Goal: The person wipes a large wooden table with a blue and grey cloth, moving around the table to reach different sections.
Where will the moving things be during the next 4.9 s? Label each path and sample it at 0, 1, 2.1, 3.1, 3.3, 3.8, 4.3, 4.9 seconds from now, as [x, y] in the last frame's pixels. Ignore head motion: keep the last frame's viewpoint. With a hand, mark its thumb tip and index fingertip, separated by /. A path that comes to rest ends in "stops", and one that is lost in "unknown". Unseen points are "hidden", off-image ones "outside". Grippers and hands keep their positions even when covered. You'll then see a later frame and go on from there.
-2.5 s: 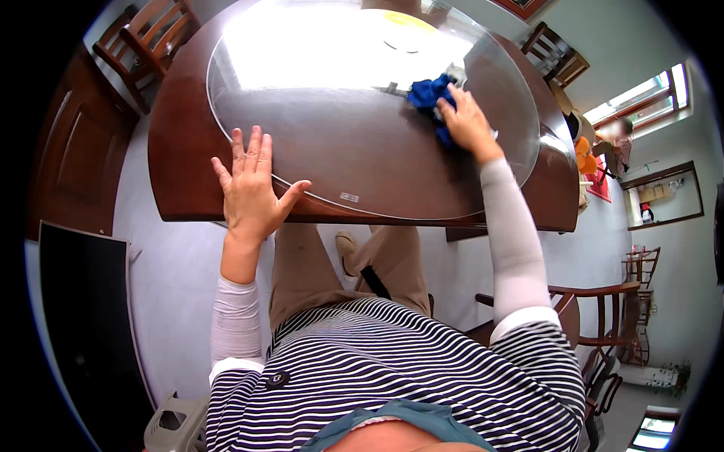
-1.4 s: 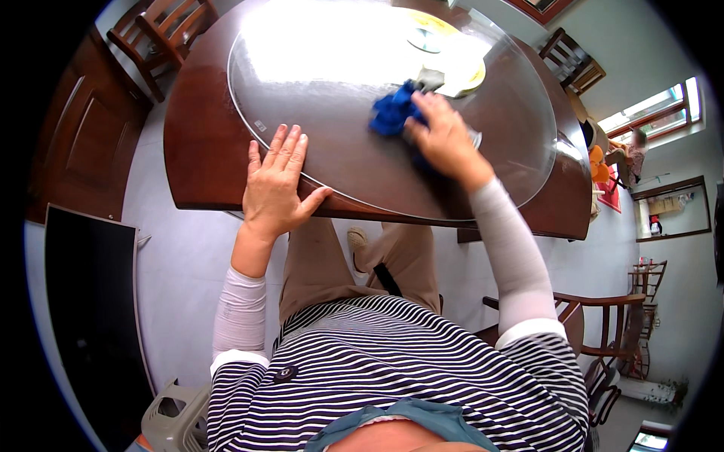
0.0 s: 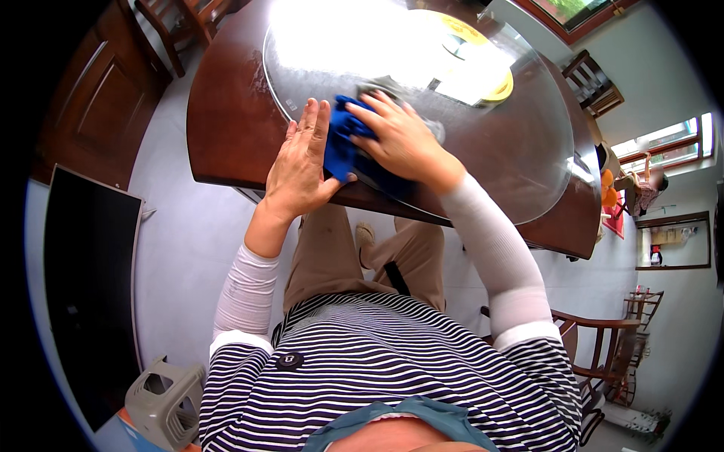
blue and grey cloth: [364, 138] [341, 134] [465, 158] [511, 166] [434, 194] [466, 84] [402, 171] [376, 110]
round glass turntable top: [421, 102] [426, 93] [439, 97] [431, 100] [431, 99] [428, 97] [418, 100] [415, 97]
left hand: [350, 177]/[324, 102] [344, 177]/[322, 99] [350, 185]/[347, 123] [352, 181]/[317, 109] [353, 182]/[315, 107] [357, 181]/[316, 103] [355, 186]/[318, 103] [357, 183]/[319, 97]
right hand: [355, 141]/[352, 104] [331, 137]/[326, 106] [459, 161]/[473, 137] [510, 174]/[521, 155] [438, 213]/[436, 177] [463, 77]/[471, 62] [405, 179]/[395, 141] [377, 120]/[376, 92]

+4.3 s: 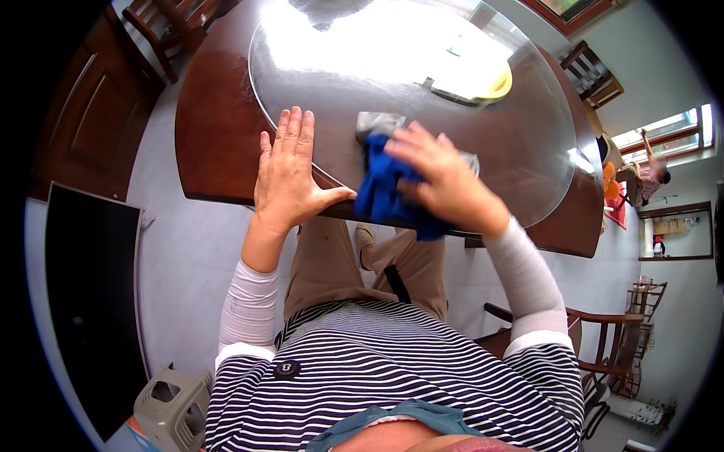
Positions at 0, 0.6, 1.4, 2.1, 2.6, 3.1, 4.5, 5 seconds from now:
blue and grey cloth: [398, 179] [370, 114] [393, 66] [497, 96] [463, 128] [377, 166] [350, 99] [417, 192]
left hand: [350, 194]/[308, 110] [352, 191]/[309, 105] [357, 194]/[310, 103] [352, 192]/[311, 106] [351, 197]/[333, 125] [350, 207]/[313, 118] [356, 192]/[308, 103] [361, 197]/[313, 106]
right hand: [402, 186]/[391, 147] [372, 124]/[370, 95] [388, 64]/[396, 46] [500, 92]/[512, 84] [463, 141]/[476, 114] [395, 176]/[387, 135] [351, 112]/[347, 82] [437, 217]/[420, 182]

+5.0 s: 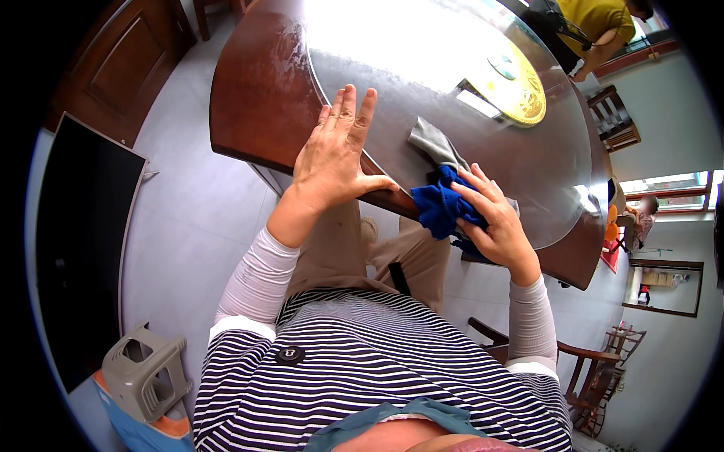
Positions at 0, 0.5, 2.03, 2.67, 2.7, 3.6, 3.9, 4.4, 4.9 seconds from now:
blue and grey cloth: [448, 194] [377, 137] [537, 212] [446, 200] [444, 190] [409, 179] [494, 95] [398, 178] [513, 97]
left hand: [393, 188]/[371, 89] [377, 166]/[358, 77] [377, 178]/[372, 95] [402, 176]/[381, 103] [401, 180]/[380, 103] [395, 189]/[389, 98] [408, 206]/[398, 98] [403, 179]/[386, 98] [405, 206]/[397, 102]
right hand: [462, 221]/[454, 186] [375, 150]/[367, 116] [537, 221]/[550, 205] [450, 214]/[451, 179] [451, 207]/[450, 172] [420, 203]/[411, 169] [499, 88]/[505, 76] [395, 187]/[387, 154] [518, 92]/[526, 86]

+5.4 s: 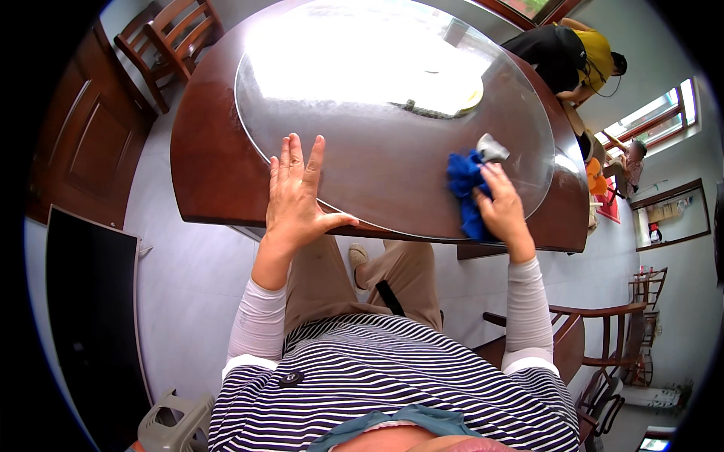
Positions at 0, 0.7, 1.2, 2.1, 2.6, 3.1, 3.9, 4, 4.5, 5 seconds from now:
blue and grey cloth: [473, 186] [425, 69] [411, 152] [464, 167] [473, 132] [436, 175] [515, 193] [485, 202] [422, 195] [496, 167]
left hand: [353, 223]/[318, 136] [359, 232]/[318, 142] [353, 225]/[315, 140] [350, 219]/[319, 139] [345, 221]/[311, 137] [341, 220]/[312, 138] [351, 221]/[318, 142] [354, 217]/[325, 143] [353, 200]/[328, 152] [356, 190]/[336, 155]
right hand: [476, 191]/[480, 167] [422, 58]/[430, 50] [418, 156]/[417, 131] [447, 176]/[470, 148] [473, 131]/[478, 112] [430, 186]/[440, 161] [511, 195]/[523, 186] [475, 210]/[491, 193] [420, 209]/[432, 187] [494, 166]/[505, 160]

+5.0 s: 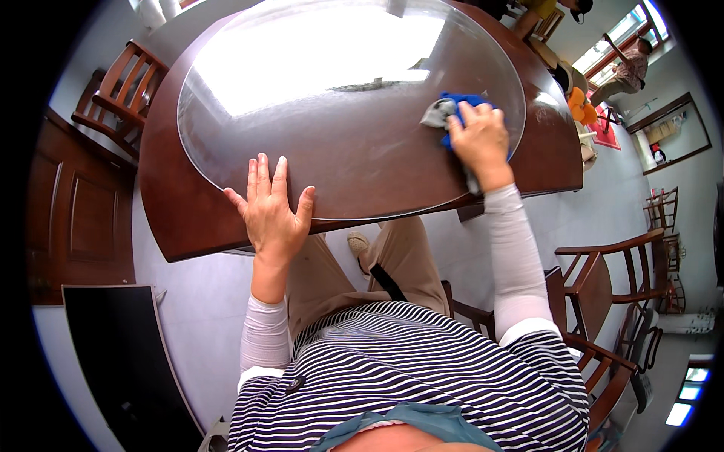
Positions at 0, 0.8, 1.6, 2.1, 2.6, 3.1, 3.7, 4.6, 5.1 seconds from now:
blue and grey cloth: [455, 120] [475, 94] [483, 103] [424, 178] [496, 124] [498, 207] [424, 254] [445, 244] [413, 252]
left hand: [309, 187]/[281, 159] [301, 187]/[288, 161] [298, 187]/[287, 161] [289, 189]/[278, 162] [310, 189]/[284, 159] [328, 215]/[302, 171] stops
right hand: [452, 119]/[463, 110] [475, 85]/[485, 78] [484, 92]/[492, 81] [423, 197]/[429, 167] [497, 105]/[506, 100] [530, 194]/[504, 188] [443, 221]/[415, 224] [460, 218]/[433, 214] [423, 230]/[398, 228]

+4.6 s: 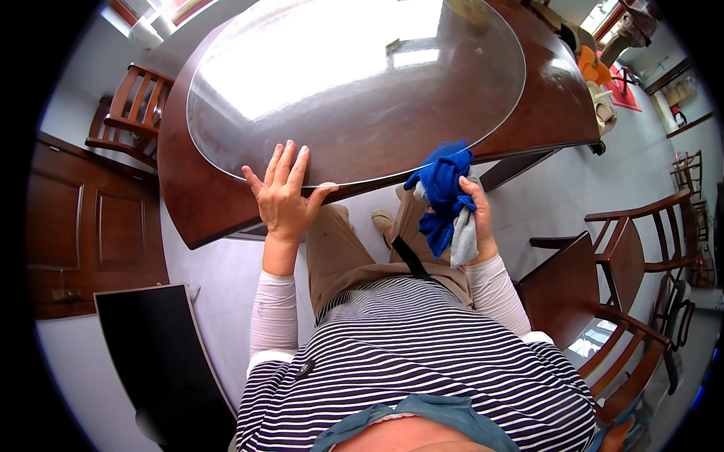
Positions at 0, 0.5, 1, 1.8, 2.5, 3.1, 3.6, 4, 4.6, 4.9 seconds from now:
blue and grey cloth: [446, 199] [414, 211] [510, 161] [468, 53] [535, 80] [551, 93] stops
left hand: [336, 182]/[304, 150] [336, 182]/[304, 150] [340, 185]/[306, 153] [341, 185]/[311, 152] [347, 189]/[319, 153] [210, 130]/[212, 139] [210, 132]/[205, 135] [205, 129]/[201, 129] [204, 126]/[202, 124] [211, 129]/[208, 128]
right hand: [464, 175]/[438, 174] [428, 191]/[404, 191] [525, 152]/[511, 138] [465, 62]/[473, 54] [537, 71]/[547, 68] [521, 91]/[519, 100] [526, 95]/[527, 97] [530, 94]/[532, 98] [539, 94]/[539, 96] [535, 95]/[537, 96]

